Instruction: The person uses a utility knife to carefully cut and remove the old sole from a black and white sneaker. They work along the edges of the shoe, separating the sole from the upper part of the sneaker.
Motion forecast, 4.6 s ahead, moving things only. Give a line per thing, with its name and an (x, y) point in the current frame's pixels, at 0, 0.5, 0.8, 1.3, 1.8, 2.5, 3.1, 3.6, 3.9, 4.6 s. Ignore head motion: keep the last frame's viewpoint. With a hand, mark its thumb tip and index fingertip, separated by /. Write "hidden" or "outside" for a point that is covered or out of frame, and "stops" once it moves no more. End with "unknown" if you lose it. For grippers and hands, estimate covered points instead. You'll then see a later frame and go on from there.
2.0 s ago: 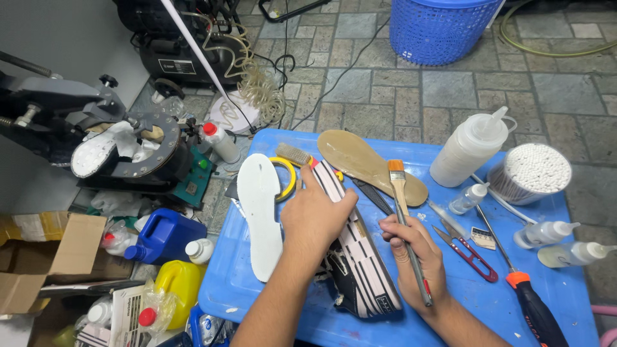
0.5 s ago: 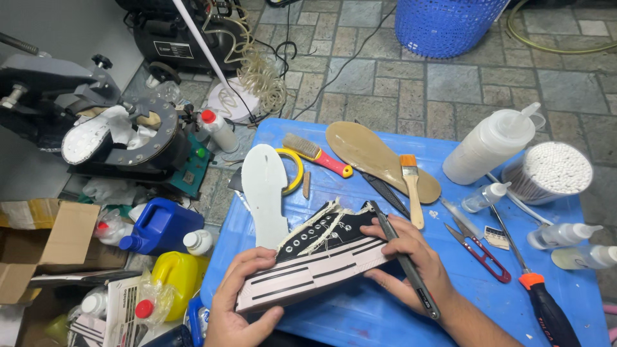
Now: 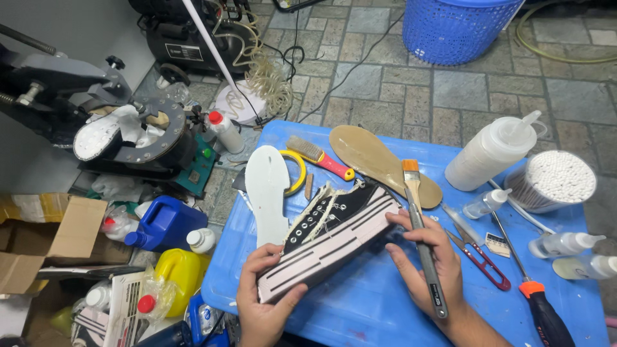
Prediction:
black and white sneaker: (330, 239) (341, 242) (343, 230) (346, 232) (345, 234) (346, 232) (351, 224) (349, 224) (348, 222) (355, 226)
dark gray utility knife: (427, 262) (425, 260) (413, 255) (414, 240) (417, 238) (413, 240) (414, 230) (413, 231) (413, 230) (423, 236)
left hand: (304, 290)/(279, 263) (313, 222)/(315, 201) (342, 204)/(343, 191) (349, 210)/(350, 193) (349, 215)/(356, 196) (348, 215)/(350, 198) (350, 206)/(349, 195) (348, 205)/(347, 193) (348, 204)/(346, 192) (346, 221)/(356, 201)
right hand: (390, 250)/(408, 236) (392, 252)/(407, 235) (385, 250)/(399, 237) (385, 250)/(402, 239) (389, 247)/(407, 234) (386, 247)/(404, 233) (386, 240)/(406, 228) (386, 240)/(403, 228) (386, 239)/(404, 226) (407, 246)/(410, 230)

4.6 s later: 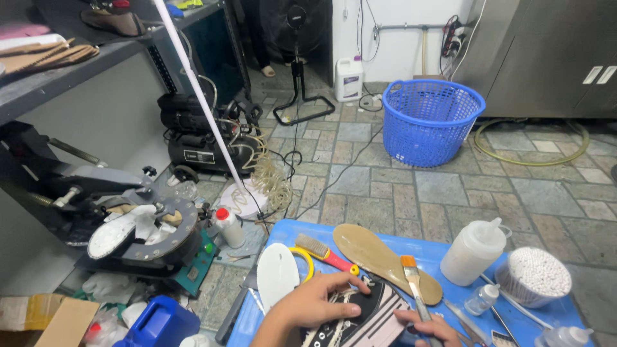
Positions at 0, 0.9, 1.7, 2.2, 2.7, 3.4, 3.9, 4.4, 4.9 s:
black and white sneaker: (364, 318) (356, 328) (338, 336) (358, 325) (346, 307) (340, 308) stops
dark gray utility knife: (429, 326) (447, 330) (434, 336) (436, 333) (429, 324) (431, 314) (414, 315) (415, 311) (413, 310)
left hand: (356, 313)/(363, 291) (359, 299)/(368, 287) (324, 309)/(323, 267) outside/(324, 290) outside/(344, 284) outside/(342, 285) outside/(373, 326) outside outside
right hand: (415, 338)/(416, 320) (449, 332)/(436, 305) (424, 340)/(440, 326) (425, 337)/(443, 325) (423, 329)/(437, 316) (428, 319)/(439, 311) (416, 321)/(421, 310) (417, 322)/(418, 312) (415, 317)/(419, 307)

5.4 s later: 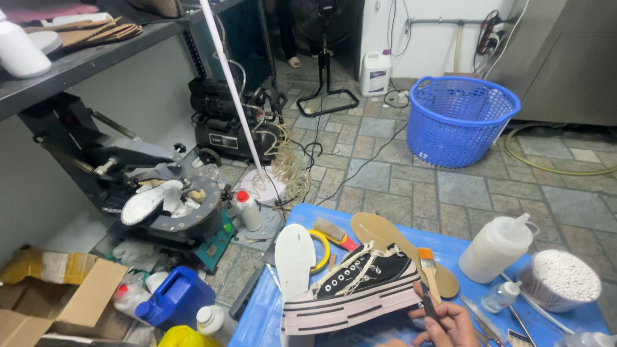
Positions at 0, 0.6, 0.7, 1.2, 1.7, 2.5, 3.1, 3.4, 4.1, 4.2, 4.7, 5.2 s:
black and white sneaker: (355, 291) (355, 291) (355, 291) (369, 295) stops
dark gray utility knife: (431, 311) (430, 318) (432, 322) (418, 338) (406, 337) (405, 335) (397, 327) (398, 328) (397, 334) stops
left hand: (400, 337)/(422, 337) outside/(379, 335) (381, 334)/(379, 302) (377, 342)/(370, 258) (375, 340)/(369, 258) (370, 341)/(368, 258) (373, 337)/(370, 257) (373, 337)/(370, 257) (375, 338)/(370, 257) (376, 339)/(371, 257) (375, 337)/(371, 256) (373, 334)/(369, 255)
right hand: (430, 318)/(435, 309) (431, 331)/(434, 320) (432, 332)/(434, 319) outside/(414, 326) (397, 345)/(400, 317) (396, 343)/(398, 316) (396, 343)/(395, 313) (397, 345)/(396, 316) outside/(399, 325) outside/(399, 325) outside/(398, 322) outside/(399, 327)

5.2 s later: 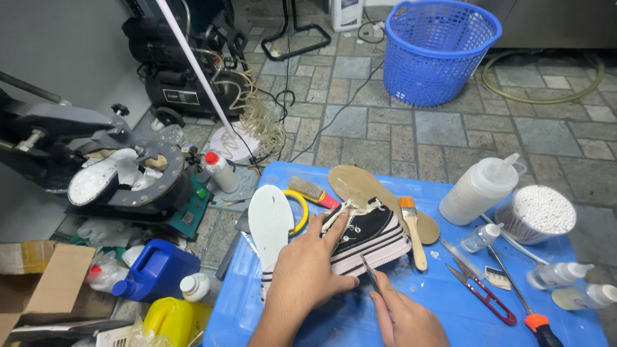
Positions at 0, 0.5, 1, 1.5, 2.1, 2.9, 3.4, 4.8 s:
dark gray utility knife: (374, 280) (378, 287) (382, 287) (424, 285) (410, 306) (392, 306) (387, 278) (374, 275)
right hand: (376, 300)/(379, 273) (379, 303)/(380, 269) (387, 306)/(380, 274) (402, 297)/(391, 269) (387, 285)/(381, 270) (395, 303)/(373, 294) (384, 284)/(382, 268) (374, 287)/(375, 268)

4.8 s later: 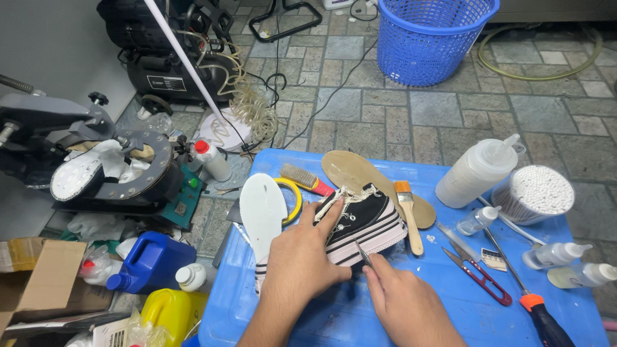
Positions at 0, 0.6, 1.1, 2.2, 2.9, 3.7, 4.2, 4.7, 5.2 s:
dark gray utility knife: (368, 262) (368, 264) (367, 263) (368, 263) (365, 263) (363, 259) (364, 260) (368, 264) (382, 259)
right hand: (368, 274)/(369, 255) (367, 278)/(370, 260) (365, 275)/(376, 280) (368, 280)/(378, 280) (363, 276)/(372, 276) (364, 276)/(374, 277) (360, 275)/(372, 276) (366, 278)/(366, 257) (375, 266)/(381, 267)

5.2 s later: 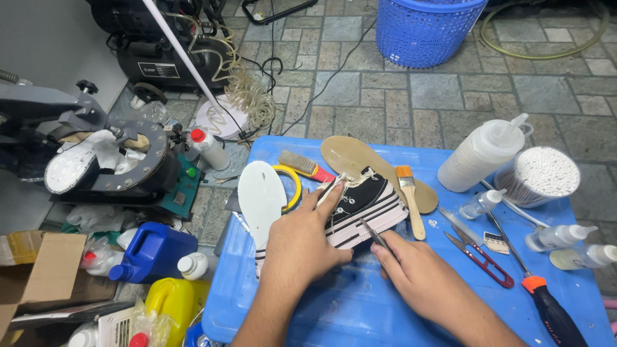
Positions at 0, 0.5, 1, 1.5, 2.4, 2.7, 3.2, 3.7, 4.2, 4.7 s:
black and white sneaker: (337, 219) (337, 219) (338, 206) (338, 231) (344, 233) (347, 224) stops
dark gray utility knife: (381, 244) (373, 239) (402, 267) (395, 227) (396, 205) (349, 241) (343, 238) (342, 237) (343, 241) (345, 244)
left hand: (346, 259)/(340, 178) (347, 262)/(339, 181) (361, 235)/(293, 177) (361, 282)/(326, 258) (343, 263)/(316, 214) (346, 258)/(314, 215) (342, 261)/(315, 216) (342, 261)/(315, 216) stops
right hand: (373, 251)/(380, 252) (370, 247)/(378, 252) (368, 292)/(379, 230) (373, 267)/(391, 226) (380, 224)/(381, 195) (348, 252)/(357, 250) (342, 252)/(353, 249) (342, 252)/(357, 249) (343, 257)/(359, 256) (345, 261)/(361, 260)

